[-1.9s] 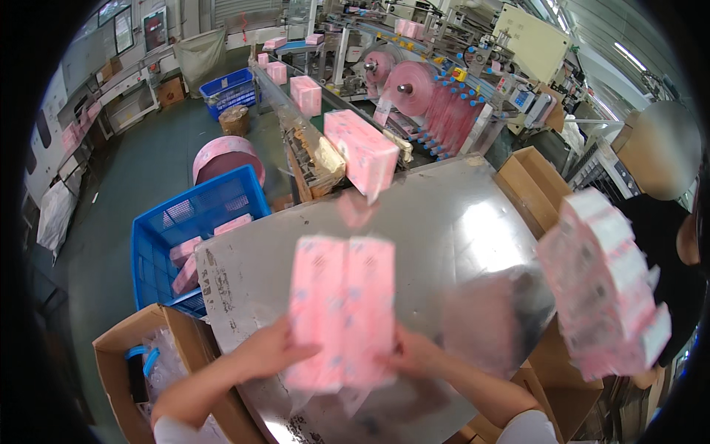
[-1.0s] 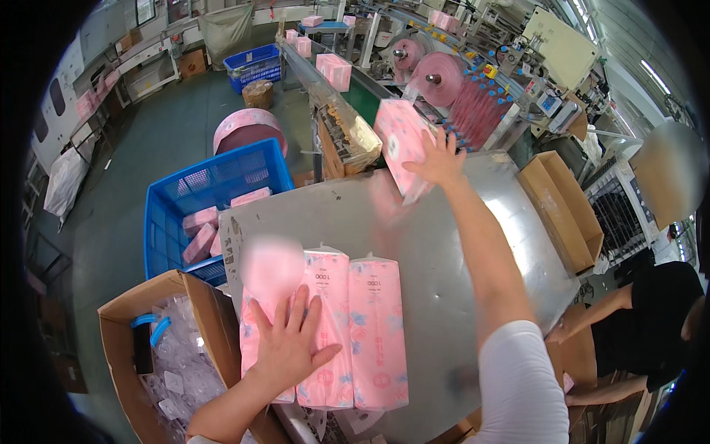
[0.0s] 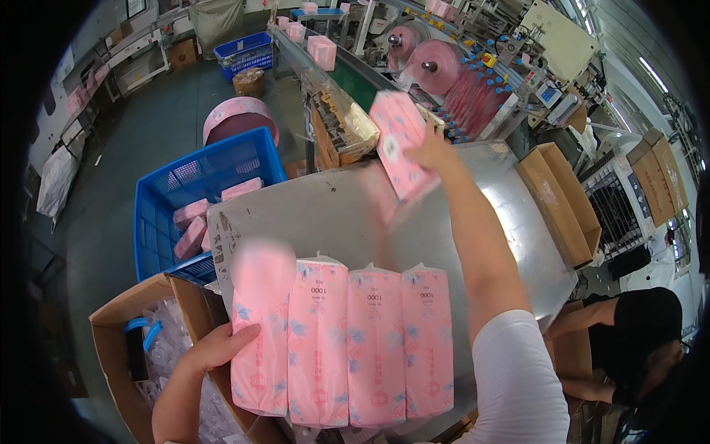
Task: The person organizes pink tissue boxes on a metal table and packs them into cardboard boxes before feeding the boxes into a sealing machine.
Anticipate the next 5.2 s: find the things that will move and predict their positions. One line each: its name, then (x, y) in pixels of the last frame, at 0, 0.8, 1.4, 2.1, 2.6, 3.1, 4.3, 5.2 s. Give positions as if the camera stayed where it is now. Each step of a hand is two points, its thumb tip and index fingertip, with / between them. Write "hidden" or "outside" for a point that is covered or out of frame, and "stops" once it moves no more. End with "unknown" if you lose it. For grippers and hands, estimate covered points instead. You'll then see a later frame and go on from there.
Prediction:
pink tissue pack: (262, 331) (354, 327) (432, 419) (432, 419) (432, 419) (432, 419) (432, 419) hidden
pink tissue pack: (318, 342) (442, 377) outside (460, 437) hidden hidden (440, 436) hidden
pink tissue pack: (376, 345) (496, 401) outside outside outside outside outside hidden
pink tissue pack: (427, 342) (522, 405) outside outside outside outside outside hidden
pink tissue pack: (402, 144) (574, 418) outside outside outside outside outside hidden
small clear plastic packet: hidden hidden hidden hidden (197, 432) outside outside hidden
left hand: (256, 328)/(259, 328) (398, 356)/(394, 338) (420, 440)/(418, 428) (238, 411)/(244, 412) (196, 420)/(199, 419) outside outside/(356, 440) (243, 373)/(227, 366)
right hand: (409, 155)/(434, 122) (546, 406)/(541, 397) outside (445, 435)/(465, 422) (456, 407)/(458, 403) outside outside (422, 407)/(436, 387)

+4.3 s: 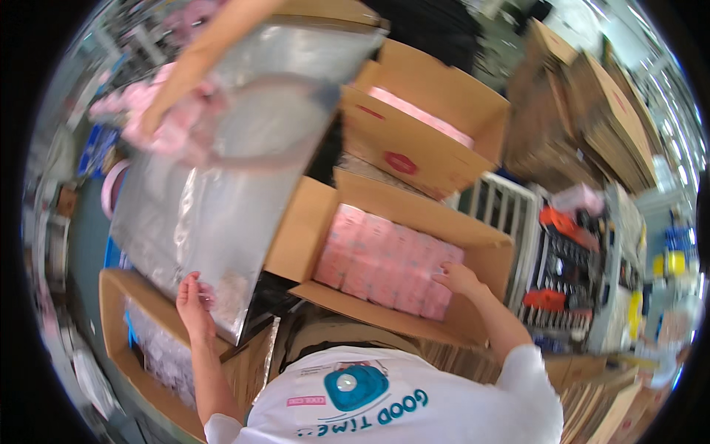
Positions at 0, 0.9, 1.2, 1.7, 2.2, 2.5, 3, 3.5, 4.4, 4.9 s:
pink tissue pack: hidden hidden (68, 144) (68, 144) (68, 144) (143, 104) (130, 135) (131, 211) (112, 218) (113, 215)
pink tissue pack: hidden hidden (52, 152) (52, 152) (52, 152) (52, 152) (52, 152) (52, 152) (131, 173) (146, 192)
pink tissue pack: hidden hidden hidden (77, 114) (77, 114) (77, 114) (77, 114) (77, 114) (77, 114) (164, 111)
left hand: (191, 278)/(197, 275) (160, 289)/(156, 293) (161, 289)/(159, 293) (165, 286)/(140, 279) (156, 140)/(142, 129) (180, 70)/(171, 69) (186, 147)/(181, 128) (128, 228)/(131, 218) (115, 231)/(104, 235) (135, 216)/(120, 207)
right hand: (436, 279)/(444, 270) (271, 228)/(265, 203) (270, 226)/(265, 202) (277, 226)/(270, 201) (278, 235)/(271, 208) (284, 240)/(278, 212) (281, 243)/(274, 215) (238, 181)/(235, 166) (174, 184)/(173, 148) (184, 123)/(186, 88)

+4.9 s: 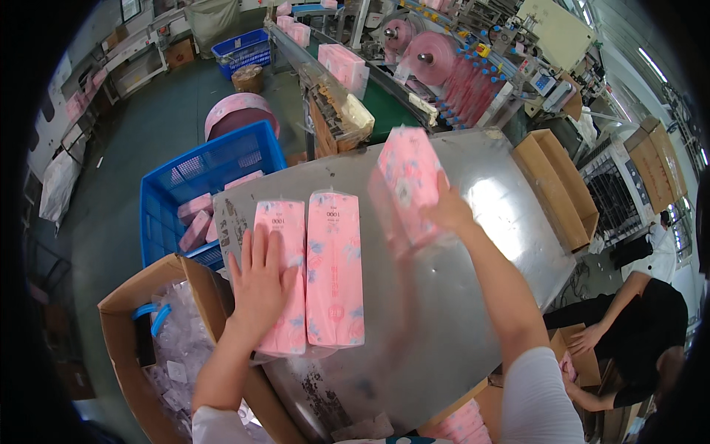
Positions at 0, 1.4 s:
pink tissue pack: (280, 275) (257, 280)
pink tissue pack: (413, 183) (363, 285)
left hand: (290, 275)/(273, 239) (253, 269)/(243, 245)
right hand: (417, 217)/(441, 175) (429, 257)/(439, 219)

